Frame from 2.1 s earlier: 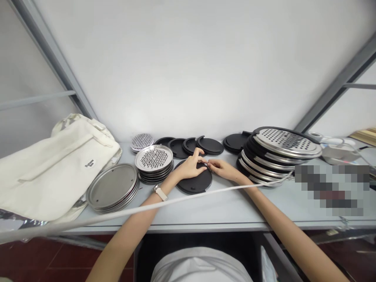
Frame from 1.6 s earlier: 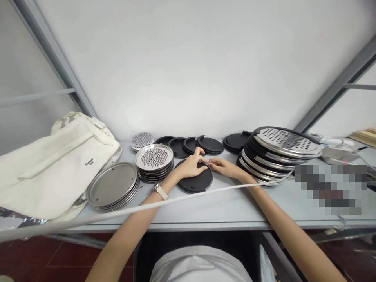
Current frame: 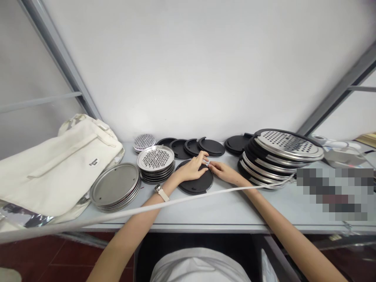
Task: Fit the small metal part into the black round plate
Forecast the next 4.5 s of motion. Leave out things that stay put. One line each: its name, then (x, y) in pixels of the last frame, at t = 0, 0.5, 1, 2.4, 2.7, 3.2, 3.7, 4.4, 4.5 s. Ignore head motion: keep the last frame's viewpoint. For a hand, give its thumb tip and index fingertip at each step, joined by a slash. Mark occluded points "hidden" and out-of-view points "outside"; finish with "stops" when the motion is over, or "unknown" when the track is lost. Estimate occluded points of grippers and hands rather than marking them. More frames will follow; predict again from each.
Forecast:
left hand: (207, 169)/(210, 157) (207, 169)/(209, 158) (207, 170)/(208, 158) (205, 171)/(202, 171) (204, 173)/(200, 172) (206, 172)/(207, 170) stops
right hand: (207, 166)/(207, 171) (207, 166)/(212, 173) (207, 167)/(210, 173) (208, 170)/(216, 175) stops

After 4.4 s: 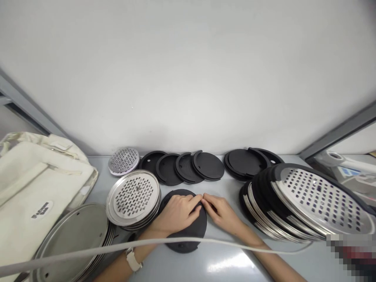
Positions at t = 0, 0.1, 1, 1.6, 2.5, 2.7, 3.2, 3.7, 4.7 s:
left hand: (199, 206)/(200, 200) (199, 207)/(200, 202) (198, 205)/(198, 200) (199, 206)/(201, 202) (196, 207)/(193, 207) (197, 207)/(195, 205) (199, 207)/(203, 199) (199, 208)/(202, 198) (198, 207)/(199, 201)

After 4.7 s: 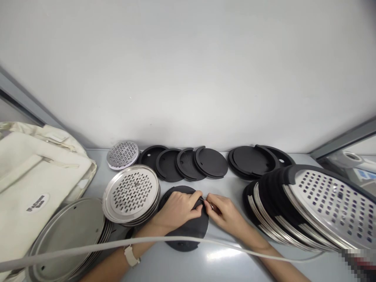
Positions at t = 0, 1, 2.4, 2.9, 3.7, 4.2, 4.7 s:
left hand: (198, 205)/(199, 200) (201, 204)/(210, 186) (200, 207)/(209, 191) (200, 206)/(208, 197) (199, 205)/(206, 191) stops
right hand: (206, 204)/(213, 212) (205, 203)/(209, 213) (204, 199)/(206, 210) (204, 200)/(207, 210) (204, 200)/(203, 204) (204, 198)/(212, 207) (204, 200)/(211, 209)

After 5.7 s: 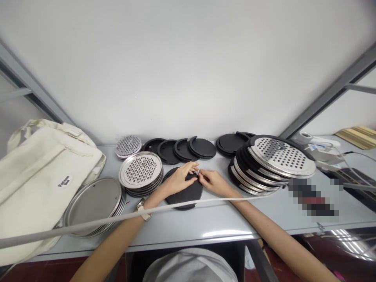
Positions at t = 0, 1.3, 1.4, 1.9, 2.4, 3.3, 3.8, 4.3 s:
left hand: (195, 178)/(199, 166) (196, 178)/(199, 166) (196, 178)/(200, 166) (195, 178)/(199, 166) (196, 179)/(199, 166) (195, 178)/(198, 166) (194, 173)/(196, 175) (193, 170)/(195, 172)
right hand: (199, 177)/(204, 182) (200, 177)/(204, 183) (199, 177)/(204, 183) (199, 177)/(203, 183) (199, 177)/(203, 182) (205, 169)/(209, 176) (200, 172)/(200, 174) (199, 174)/(202, 179)

